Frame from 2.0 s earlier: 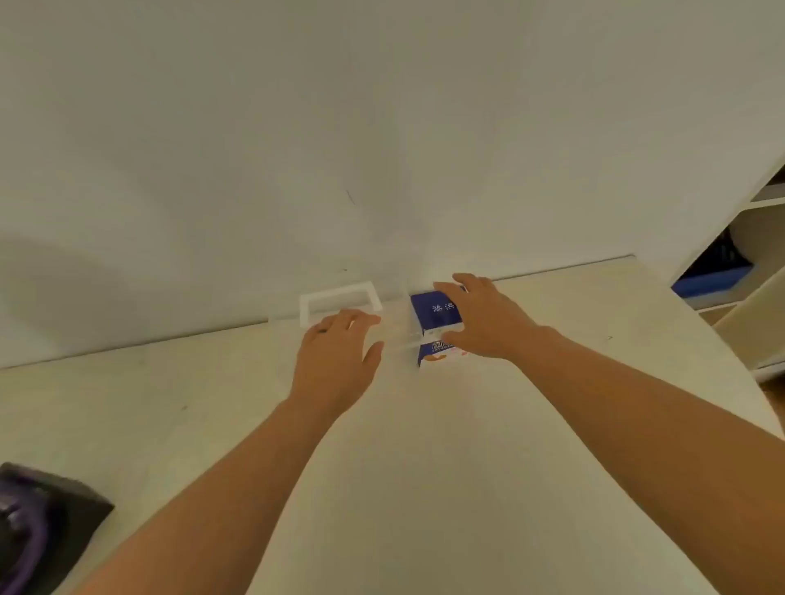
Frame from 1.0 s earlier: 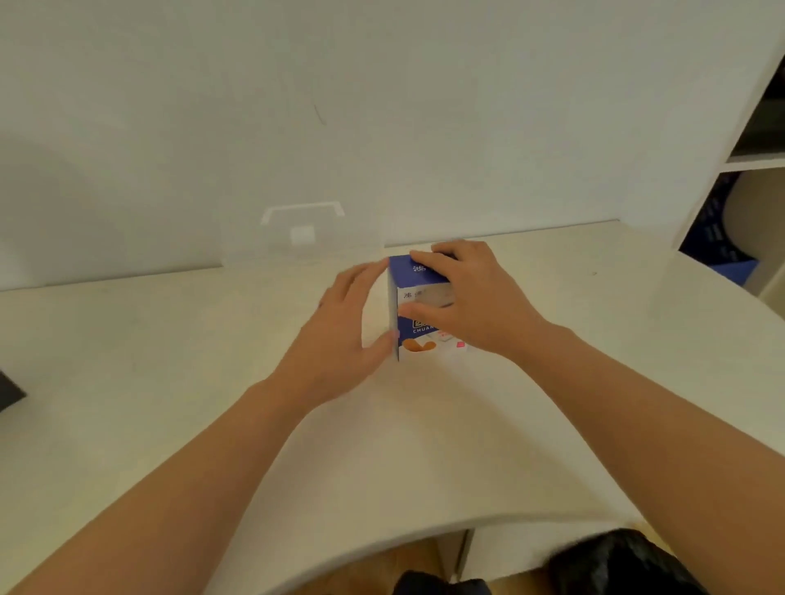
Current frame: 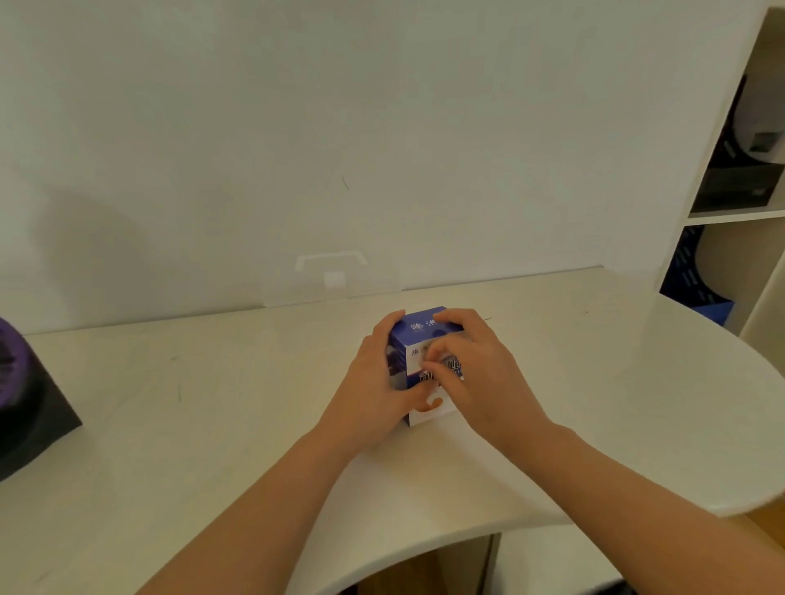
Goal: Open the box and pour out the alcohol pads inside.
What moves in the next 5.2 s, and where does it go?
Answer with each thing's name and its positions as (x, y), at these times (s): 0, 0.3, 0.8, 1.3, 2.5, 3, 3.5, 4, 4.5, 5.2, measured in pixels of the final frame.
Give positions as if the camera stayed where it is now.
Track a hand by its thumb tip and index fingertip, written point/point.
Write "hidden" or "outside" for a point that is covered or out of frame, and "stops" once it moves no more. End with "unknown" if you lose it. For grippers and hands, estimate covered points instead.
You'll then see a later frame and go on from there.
blue and white cardboard box: (426, 366) (422, 364) (430, 376) (427, 371) (428, 378) (426, 379) (426, 375) (438, 374) stops
left hand: (439, 381)/(407, 311) (433, 382)/(409, 311) (428, 340)/(421, 321) (420, 336)/(421, 331) (421, 357)/(418, 318) (429, 349)/(415, 305) (417, 326)/(402, 277) (435, 345)/(393, 261) (444, 364)/(436, 285) (402, 312)/(422, 317)
right hand: (429, 356)/(427, 361) (429, 352)/(423, 344) (416, 327)/(427, 319) (435, 352)/(421, 302) (426, 308)/(421, 296) (431, 351)/(421, 316) (435, 327)/(428, 319) (455, 245)/(454, 306) (443, 253)/(447, 253) (411, 304)/(430, 324)

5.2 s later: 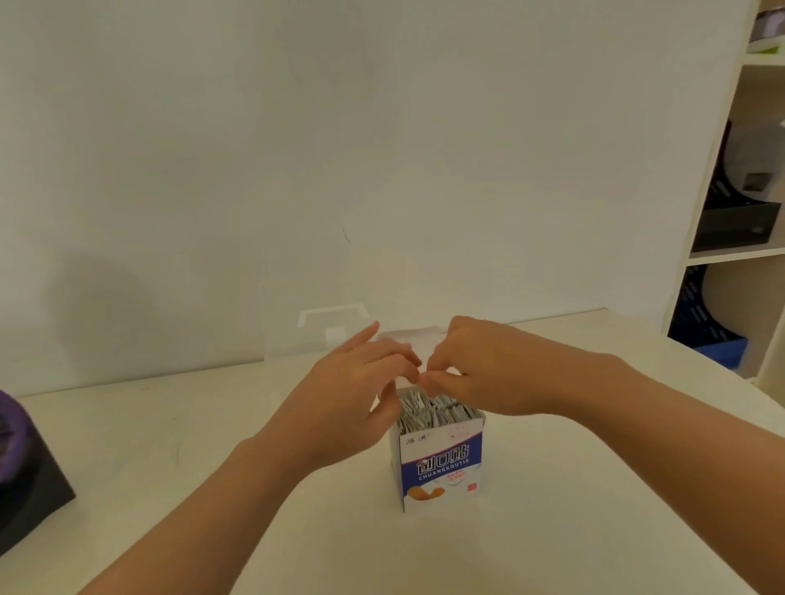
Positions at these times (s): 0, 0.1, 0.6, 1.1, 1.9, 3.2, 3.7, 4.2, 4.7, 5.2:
blue and white cardboard box: (439, 454) (439, 453) (433, 459) (407, 475) (403, 430) (368, 438) (410, 400) (412, 416) (415, 419) (398, 387)
large heap of wrapped pads: (435, 412) (435, 412) (421, 405) (409, 426) (413, 414) (478, 399) (486, 426) stops
left hand: (400, 381)/(421, 383) (400, 372)/(426, 368) (412, 434)/(416, 368) (422, 484)/(391, 360) (434, 455)/(390, 326) (405, 418)/(393, 307) (426, 432)/(410, 312) (438, 457)/(425, 332) (435, 463)/(431, 335) (419, 414)/(395, 299)
right hand: (408, 374)/(430, 390) (426, 364)/(441, 374) (395, 442)/(438, 393) (424, 466)/(399, 364) (398, 420)/(397, 423) (502, 394)/(504, 386) (444, 400)/(422, 376) (425, 434)/(403, 417) (448, 452)/(415, 445) (511, 363)/(488, 352)

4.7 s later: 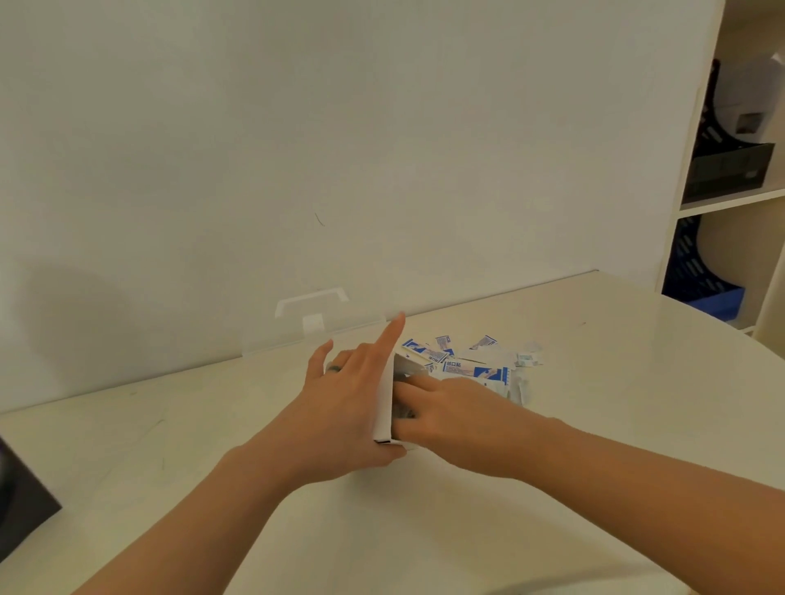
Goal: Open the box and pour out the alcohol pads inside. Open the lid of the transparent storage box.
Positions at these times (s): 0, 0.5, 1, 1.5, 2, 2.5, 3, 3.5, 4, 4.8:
blue and white cardboard box: (388, 402) (375, 365) (380, 365) (410, 373) (397, 356) (360, 346) (464, 284) (661, 318) (690, 341) (517, 330)
large heap of wrapped pads: (472, 374) (472, 374) (472, 374) (472, 374) (472, 374) (472, 374) (472, 374) (472, 374) (545, 385) (509, 371)
left hand: (414, 445)/(396, 314) (398, 396)/(359, 279) (396, 412)/(355, 294) (432, 425)/(411, 324) (416, 400)/(379, 298) (384, 388)/(330, 279) (471, 293)/(367, 201) (455, 329)/(423, 325) (519, 366)/(471, 342) (328, 344)/(323, 314)
right hand: (431, 432)/(394, 428) (490, 335)/(466, 326) (491, 407)/(470, 336) (419, 437)/(374, 375) (412, 401)/(387, 406) (461, 327)/(446, 316) (482, 335)/(477, 257) (638, 330)/(685, 301) (646, 352)/(720, 308) (441, 418)/(425, 386)

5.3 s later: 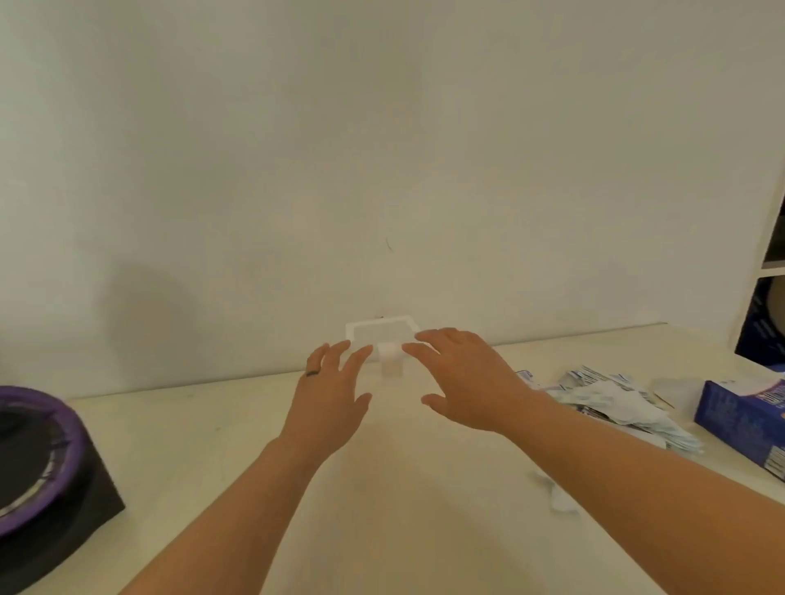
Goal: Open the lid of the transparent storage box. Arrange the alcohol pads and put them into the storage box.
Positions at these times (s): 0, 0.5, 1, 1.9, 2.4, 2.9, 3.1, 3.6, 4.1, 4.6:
transparent storage box with white-handled lid: (389, 364) (374, 377) (392, 383) (393, 402) (372, 396) stops
bunch of blue-labelled pad packets: hidden hidden hidden hidden hidden hidden hidden (625, 394) (513, 418) (400, 457)
left hand: (371, 384)/(365, 336) (361, 396)/(352, 338) (365, 404)/(318, 336) (344, 397)/(339, 361) (312, 360)/(307, 342) (509, 449)/(520, 432) (511, 467)/(525, 448) (497, 459)/(515, 442) (435, 367)/(446, 342) (418, 452)/(439, 449)
right hand: (416, 387)/(400, 335) (394, 370)/(384, 359) (388, 349)/(377, 355) (424, 395)/(437, 360) (417, 394)/(427, 346) (578, 457)/(585, 406) (603, 435)/(593, 410) (646, 374)/(637, 377) (541, 397)/(533, 395) (412, 420)/(403, 408)

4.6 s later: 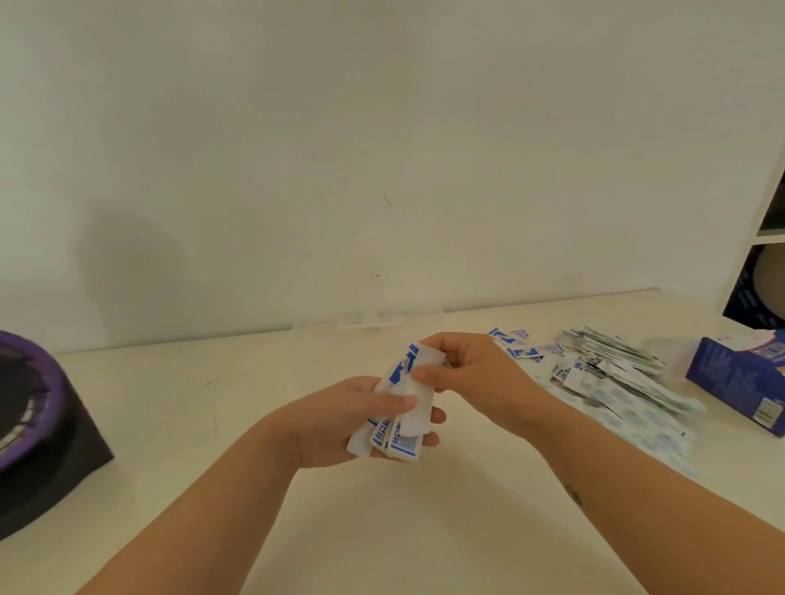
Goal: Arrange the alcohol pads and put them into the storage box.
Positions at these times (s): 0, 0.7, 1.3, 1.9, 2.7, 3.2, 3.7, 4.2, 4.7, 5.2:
bunch of blue-labelled pad packets: (400, 405) (365, 409) (388, 425) (401, 423) (400, 431) (400, 431) (399, 432) (454, 395) (500, 456) (500, 456)
bunch of pale patterned pad packets: hidden (376, 362) (393, 370) (395, 367) (381, 373) (380, 373) (370, 387) (376, 410) (404, 421) (420, 406)
left hand: (419, 399)/(439, 398) (384, 399)/(390, 387) (410, 407)/(415, 396) (404, 400)/(415, 394) (405, 400)/(408, 397) (399, 396)/(403, 389) (387, 381)/(406, 392) (387, 395)/(395, 386) (399, 411)/(410, 404) (358, 394)/(374, 377)
right hand: (413, 370)/(403, 358) (448, 358)/(423, 355) (399, 404)/(414, 407) (417, 393)/(423, 403) (418, 395)/(413, 401) (408, 402)/(404, 400) (402, 404)/(395, 400) (450, 385)/(448, 372) (461, 381)/(470, 350) (423, 372)/(425, 370)

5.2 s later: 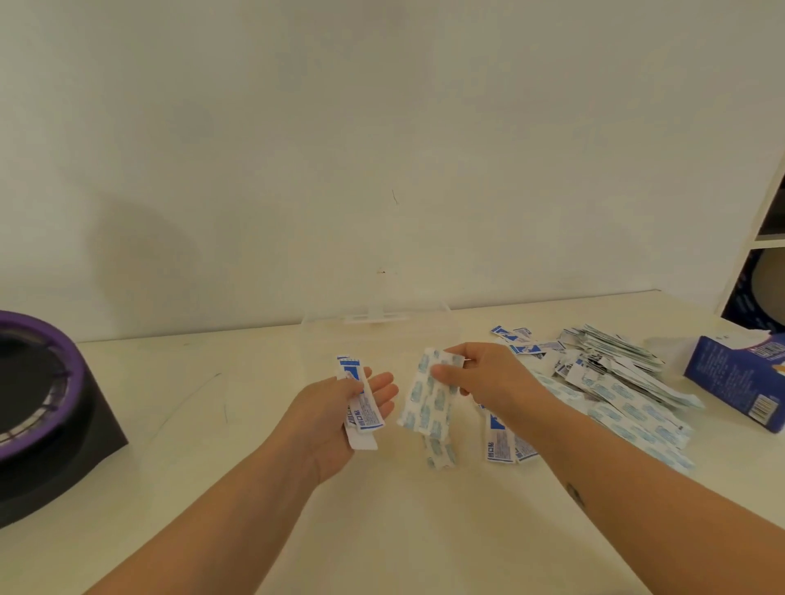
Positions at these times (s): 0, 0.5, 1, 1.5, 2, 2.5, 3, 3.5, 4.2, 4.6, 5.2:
bunch of pale patterned pad packets: (429, 395) (428, 451) (428, 451) (428, 451) (421, 444) (401, 441) (397, 447) (391, 412) (406, 420) (389, 368) (343, 290)
left hand: (367, 385)/(383, 369) (417, 393)/(434, 389) (398, 377)/(425, 372) (415, 410)/(439, 422) (384, 434)/(394, 432) (368, 425)/(376, 408) (380, 431)/(378, 410) (377, 422)/(386, 395) (380, 408)/(400, 367) (363, 363)/(391, 341) (353, 280)/(341, 253)
right hand: (430, 365)/(432, 363) (407, 379)/(406, 382) (459, 350)/(458, 343) (485, 391)/(494, 372) (408, 428)/(435, 412) (393, 449)/(400, 425) (388, 457)/(385, 424) (404, 414)/(393, 400) (427, 412)/(399, 380) (414, 361)/(386, 350) (388, 317)/(365, 300)

